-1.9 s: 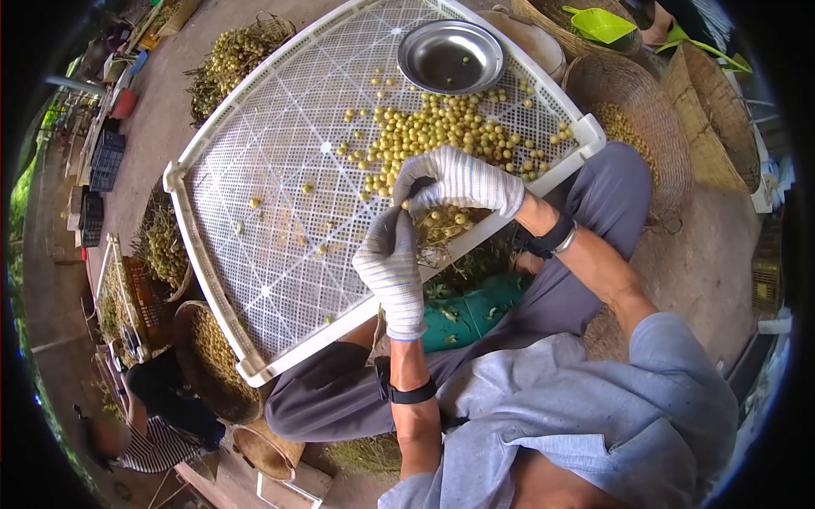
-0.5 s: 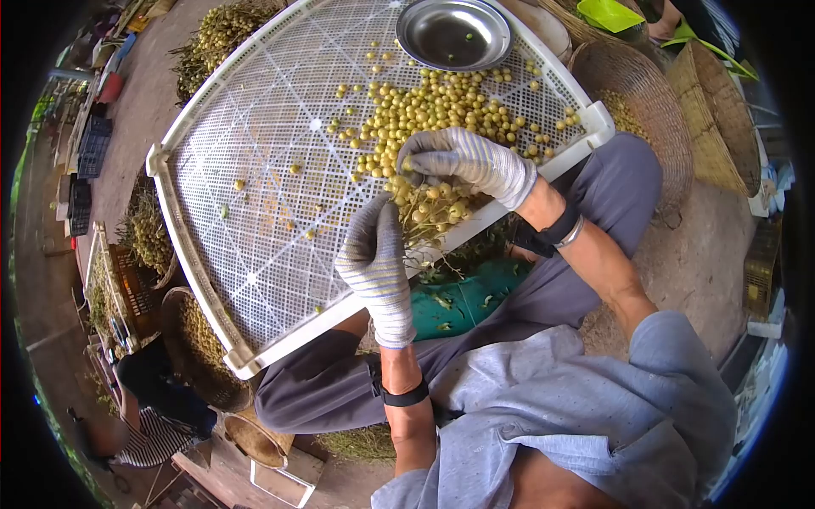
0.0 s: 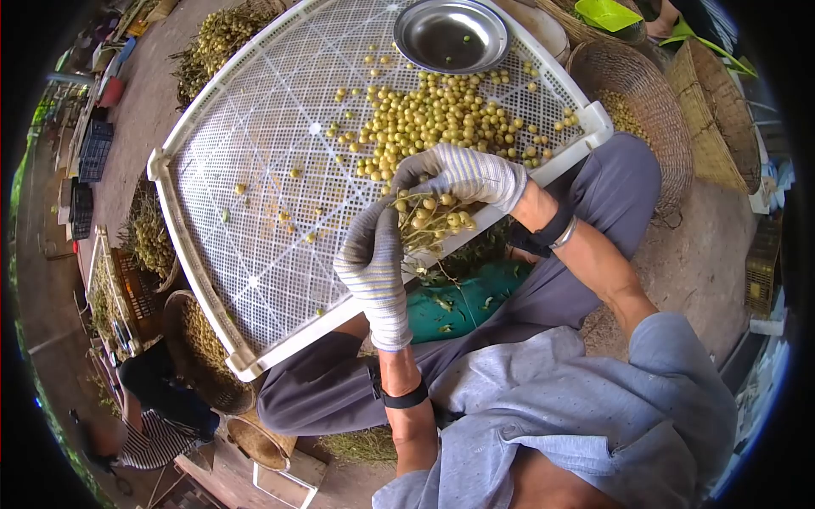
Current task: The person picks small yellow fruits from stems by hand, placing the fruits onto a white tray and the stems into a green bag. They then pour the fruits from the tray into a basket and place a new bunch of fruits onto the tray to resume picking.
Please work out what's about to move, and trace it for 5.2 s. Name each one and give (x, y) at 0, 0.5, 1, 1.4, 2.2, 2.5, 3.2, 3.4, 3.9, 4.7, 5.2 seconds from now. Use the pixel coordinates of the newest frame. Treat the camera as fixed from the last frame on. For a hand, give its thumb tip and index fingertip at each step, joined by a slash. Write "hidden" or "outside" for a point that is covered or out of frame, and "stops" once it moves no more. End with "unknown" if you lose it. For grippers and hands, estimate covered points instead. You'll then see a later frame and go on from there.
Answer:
bunch of stems with small yellow fruits: (422, 225) (419, 231) (400, 228) (403, 224) (399, 220) (407, 224) (396, 218) (405, 219) (406, 225) (408, 217) (395, 221)
left hand: (389, 215)/(386, 200) (389, 217)/(388, 210) (369, 215)/(371, 211) (386, 217)/(378, 210) (388, 220)/(381, 211) (398, 215)/(394, 210) (376, 207)/(380, 209) (384, 201)/(394, 203) (381, 210)/(385, 201) (384, 208)/(395, 202) (383, 214)/(376, 199)
right hand: (407, 202)/(392, 195) (405, 214)/(398, 199) (420, 154)/(413, 144) (418, 196)/(410, 179) (415, 187)/(411, 169) (410, 200)/(406, 184) (418, 147)/(418, 129) (403, 188)/(400, 173) (405, 194)/(396, 182) (407, 172)/(401, 162) (411, 212)/(405, 194)

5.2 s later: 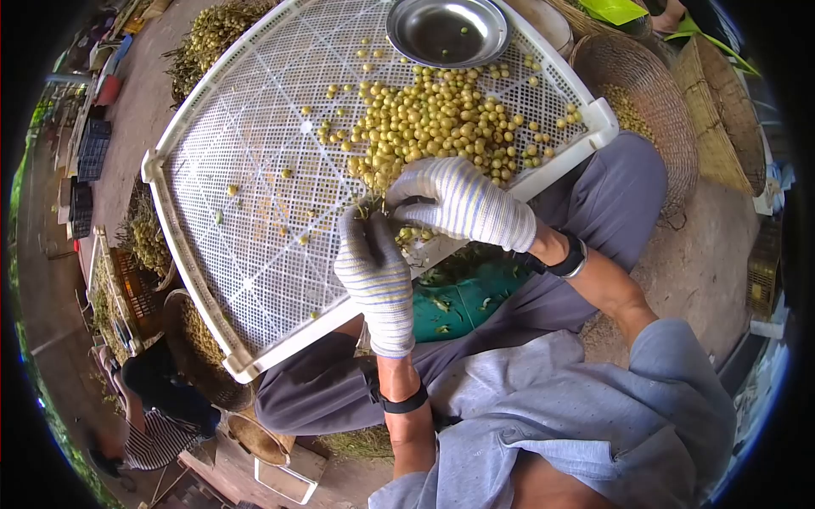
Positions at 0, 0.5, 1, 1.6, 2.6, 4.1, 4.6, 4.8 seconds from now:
bunch of stems with small yellow fruits: (386, 227) (370, 246) (370, 238) (365, 236) (370, 236) (365, 241) (372, 238) (372, 238)
left hand: (373, 219)/(366, 204) (351, 230)/(347, 209) (386, 223)/(366, 204) (380, 225)/(360, 209) (392, 226)/(370, 203) (332, 233)/(351, 214) (346, 230)/(362, 230) (353, 231)/(364, 230)
right hand: (401, 218)/(396, 199) (407, 163)/(412, 152) (403, 213)/(389, 201) (410, 188)/(398, 179) (401, 197)/(393, 199) (384, 210)/(380, 202) (397, 194)/(385, 195) (388, 209)/(374, 193)

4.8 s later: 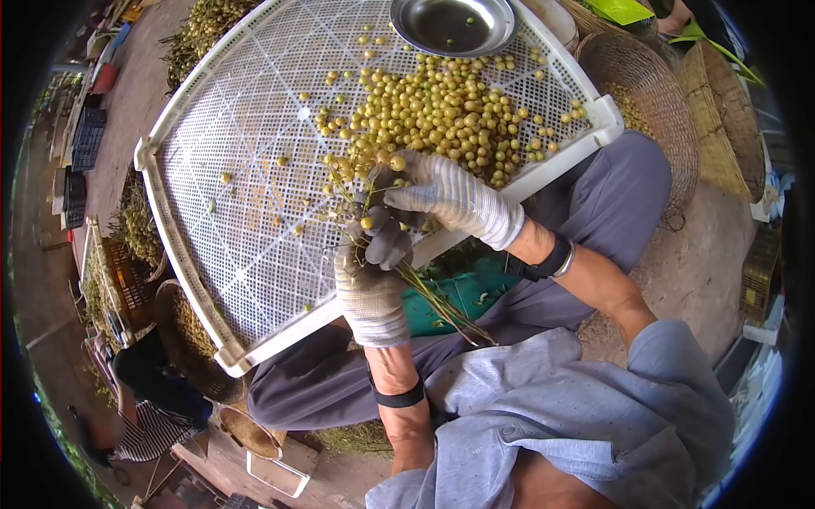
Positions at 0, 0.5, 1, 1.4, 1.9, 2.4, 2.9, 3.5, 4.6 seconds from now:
left hand: (352, 221)/(363, 221) (357, 230)/(361, 231) (346, 232)/(351, 226) (356, 221)/(361, 220) (341, 227)/(364, 206) (334, 234)/(349, 219) (367, 227)/(382, 219) (332, 214)/(362, 190) (393, 212)/(392, 206)
right hand: (390, 199)/(375, 182) (404, 188)/(390, 183) (390, 203)/(376, 190) (400, 185)/(387, 181) (390, 209)/(383, 200) (416, 157)/(407, 145) (401, 215)/(390, 195) (421, 139)/(414, 142) (427, 127)/(417, 144)

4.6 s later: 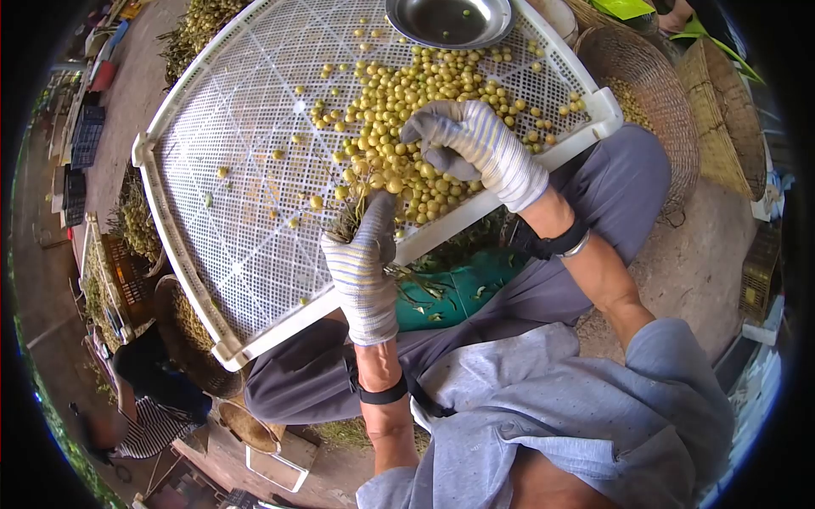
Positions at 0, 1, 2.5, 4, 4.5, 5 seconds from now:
left hand: (385, 204)/(385, 198) (394, 208)/(391, 198) (355, 208)/(358, 208) (353, 203)/(358, 205) (383, 211)/(390, 203) (378, 215)/(386, 210)
right hand: (419, 118)/(410, 135) (395, 208)/(390, 180) (424, 114)/(407, 129) (386, 209)/(376, 201) (413, 140)/(413, 116) (400, 176)/(388, 168)

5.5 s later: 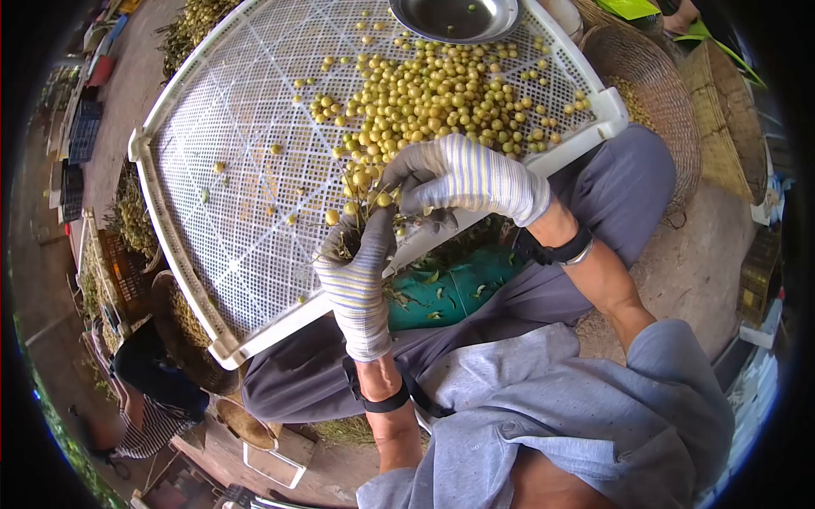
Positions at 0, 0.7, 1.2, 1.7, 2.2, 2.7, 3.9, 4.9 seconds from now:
bunch of stems with small yellow fruits: (367, 224) (366, 228) (374, 224) (367, 232) (369, 235) (374, 242) (352, 238) (358, 239)
left hand: (382, 213)/(380, 203) (387, 217)/(385, 209) (401, 208)/(400, 202) (381, 216)/(383, 211) (372, 220)/(361, 207) (384, 221)/(374, 210) (363, 213)/(361, 204) (351, 213)/(354, 200)
right hand: (402, 205)/(387, 193) (391, 206)/(387, 188) (387, 184)/(384, 179) (401, 162)/(388, 166) (387, 211)/(372, 186) (383, 204)/(374, 189) (408, 166)/(379, 155) (407, 180)/(379, 183)

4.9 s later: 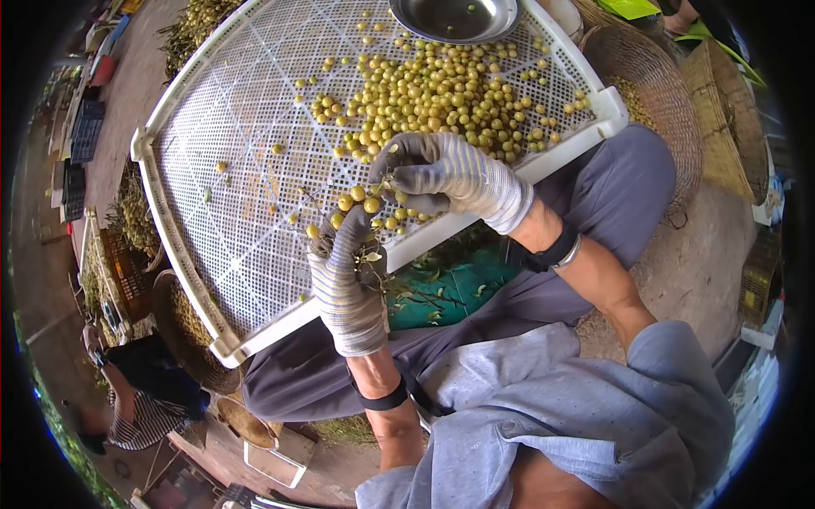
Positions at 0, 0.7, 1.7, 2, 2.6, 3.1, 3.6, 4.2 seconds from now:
bunch of stems with small yellow fruits: (358, 237) (358, 242) (370, 249) (358, 244) (364, 247) (388, 240) (390, 233) (385, 239)
left hand: (350, 210)/(354, 198) (361, 224)/(360, 210) (384, 225)/(378, 217) (365, 219)/(360, 210) (371, 223)/(373, 216) (400, 228)/(401, 216) (397, 221)/(407, 215) (384, 226)/(399, 224)
right hand: (406, 178)/(379, 181) (408, 157)/(390, 159) (383, 207)/(379, 199) (416, 132)/(418, 122) (397, 199)/(397, 190) (398, 205)/(392, 196) (396, 193)/(386, 182) (400, 189)/(393, 184)

